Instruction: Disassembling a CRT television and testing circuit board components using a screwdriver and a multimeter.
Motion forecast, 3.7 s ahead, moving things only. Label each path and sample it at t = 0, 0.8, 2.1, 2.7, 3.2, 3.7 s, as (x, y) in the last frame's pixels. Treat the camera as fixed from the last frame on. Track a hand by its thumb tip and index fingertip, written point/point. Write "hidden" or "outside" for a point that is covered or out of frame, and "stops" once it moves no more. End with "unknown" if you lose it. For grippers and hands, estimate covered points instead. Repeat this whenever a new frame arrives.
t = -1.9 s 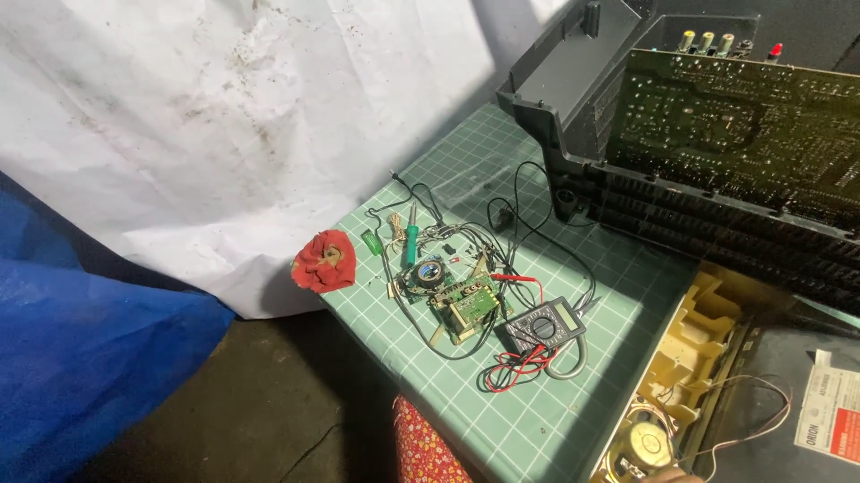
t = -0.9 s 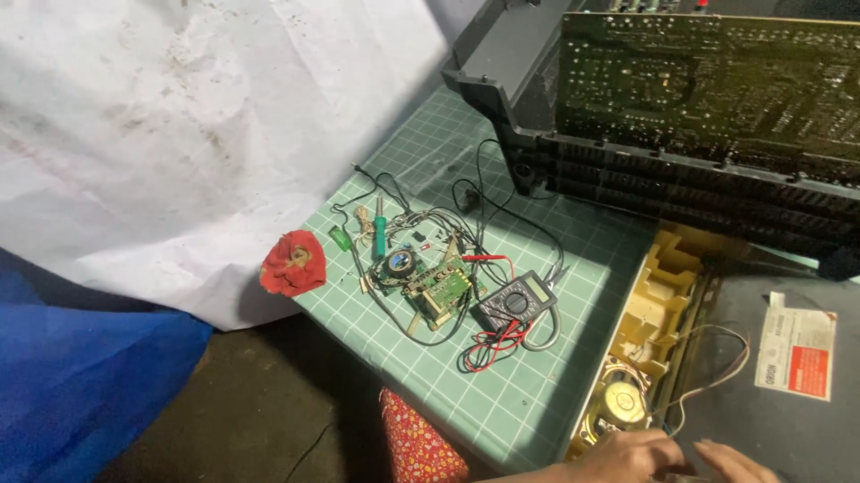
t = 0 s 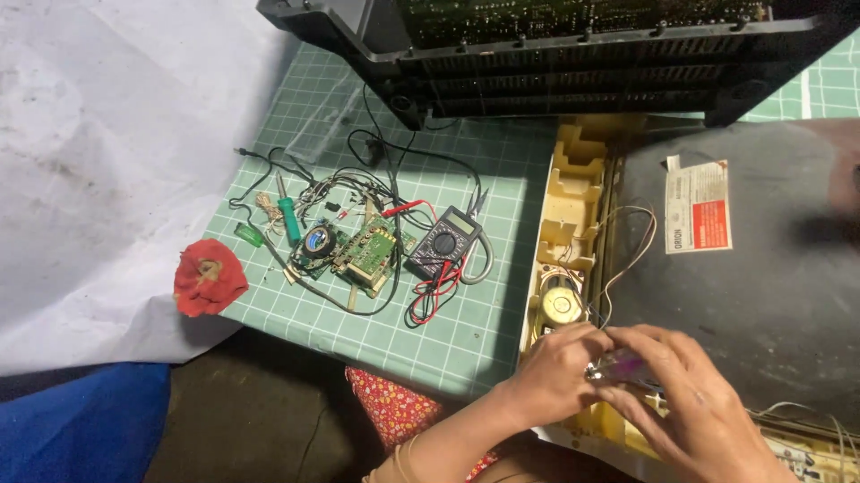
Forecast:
purple-handled screwdriver: (615, 366) (621, 365) (630, 373) (656, 395) (679, 402) (675, 395)
left hand: (624, 384)/(617, 358) (620, 383)/(620, 369) (619, 387)/(645, 364) (657, 428)/(664, 390) (548, 374)/(559, 374) (560, 360)/(577, 360)
right hand: (612, 396)/(614, 328) (634, 397)/(626, 333) (586, 374)/(619, 371) (688, 378)/(682, 394) (750, 408)/(720, 422) (730, 403)/(711, 420)

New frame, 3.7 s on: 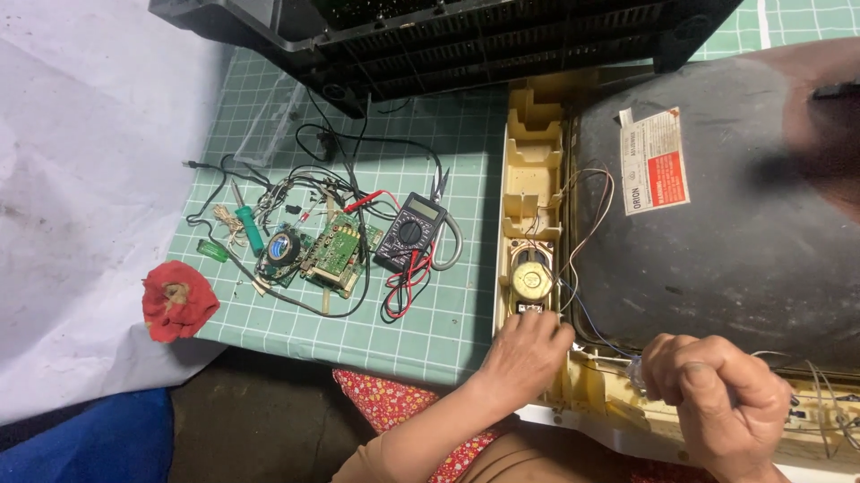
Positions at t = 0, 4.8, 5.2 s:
green lighter: (212, 250) (185, 244) (161, 261)
left hand: (537, 339)/(554, 336) (224, 243)/(228, 247) (217, 256)/(214, 257)

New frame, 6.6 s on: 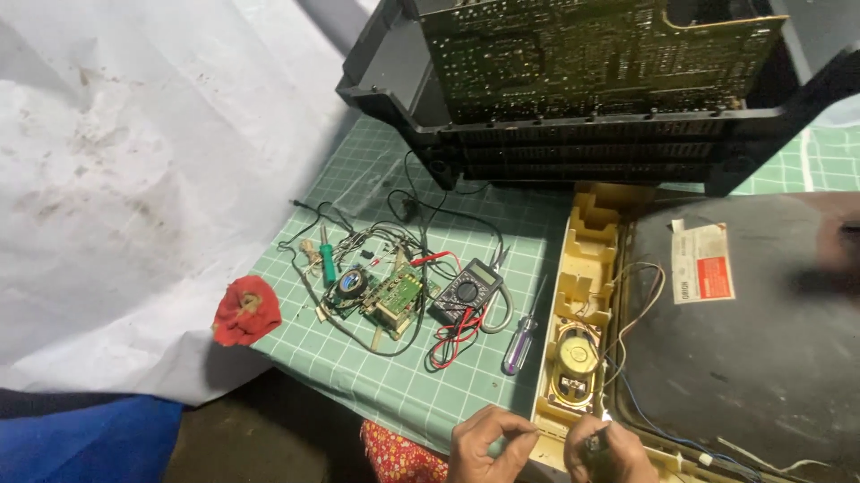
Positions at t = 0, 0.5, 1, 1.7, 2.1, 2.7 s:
green lighter: (593, 443) (588, 444) (567, 440) (546, 434) (544, 433) (534, 425)
left hand: (534, 432)/(532, 431) (534, 436)/(531, 434) (529, 439)/(527, 435) (525, 425)/(525, 401) (530, 424)/(530, 409) (526, 418)/(524, 402)
right hand: (607, 419)/(575, 462) (601, 406)/(566, 454) (575, 402)/(546, 432) (558, 416)/(530, 432) (556, 425)/(543, 408) (543, 410)/(512, 415)

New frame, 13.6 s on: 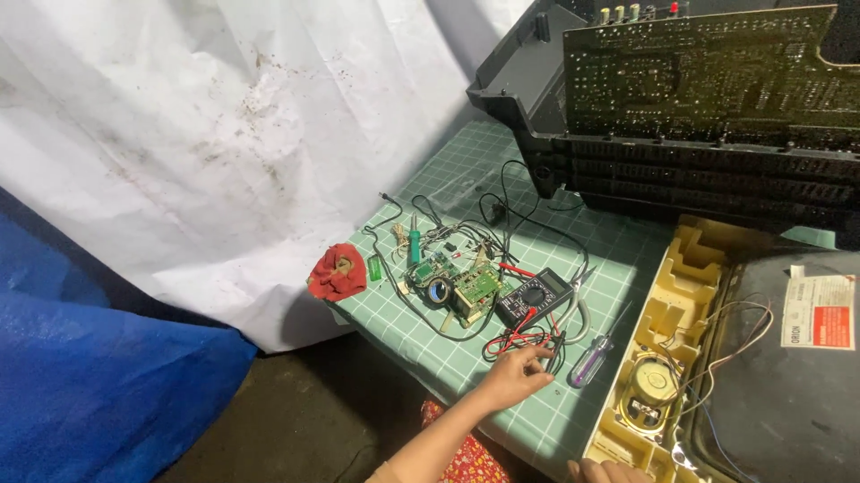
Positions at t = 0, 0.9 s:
left hand: (552, 377)/(554, 359) (546, 312)/(522, 273)

